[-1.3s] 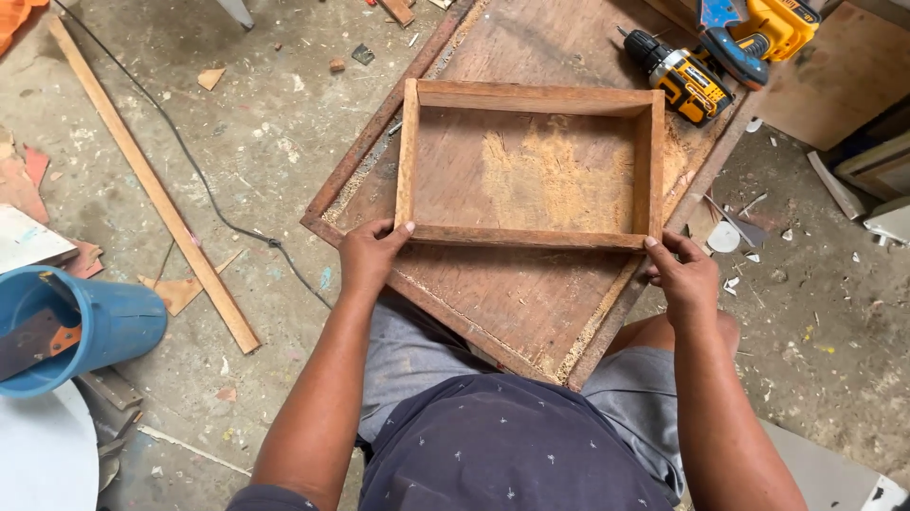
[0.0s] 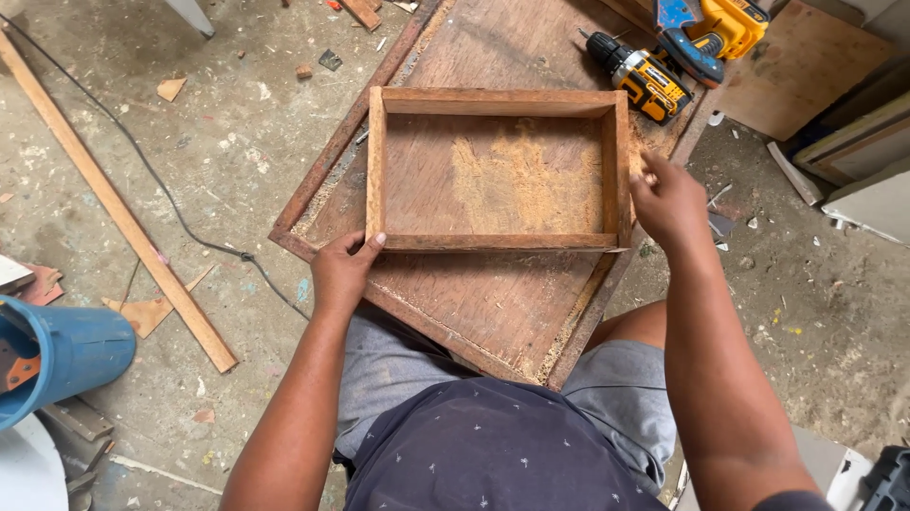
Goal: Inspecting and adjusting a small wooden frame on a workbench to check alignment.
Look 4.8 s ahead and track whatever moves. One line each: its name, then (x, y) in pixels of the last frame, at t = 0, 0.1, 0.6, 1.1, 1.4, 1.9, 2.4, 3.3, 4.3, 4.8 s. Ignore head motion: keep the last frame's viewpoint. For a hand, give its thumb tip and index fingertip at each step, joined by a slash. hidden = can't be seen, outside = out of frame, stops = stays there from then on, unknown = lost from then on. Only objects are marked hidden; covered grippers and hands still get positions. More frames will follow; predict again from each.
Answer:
right hand: (632, 181)/(642, 158) (632, 158)/(636, 118) (590, 132)/(609, 99) (595, 182)/(625, 139) (595, 225)/(650, 194) (592, 229)/(639, 203) (593, 229)/(639, 205) (613, 236)/(649, 218) (618, 238)/(631, 225) (618, 237)/(632, 223)

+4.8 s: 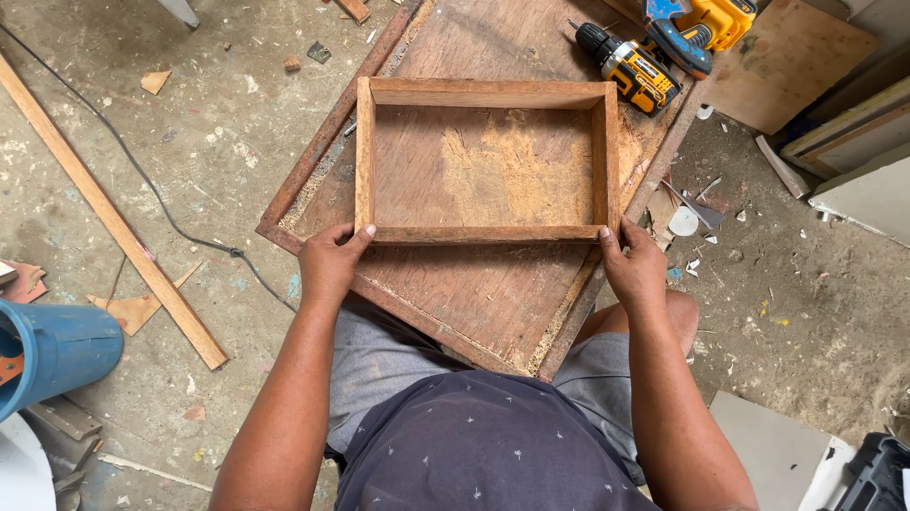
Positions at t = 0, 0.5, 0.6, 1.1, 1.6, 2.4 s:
right hand: (607, 228)/(621, 215) (607, 230)/(622, 217) (607, 230)/(621, 217) (606, 229)/(621, 216) (610, 227)/(623, 215) (589, 223)/(615, 194)

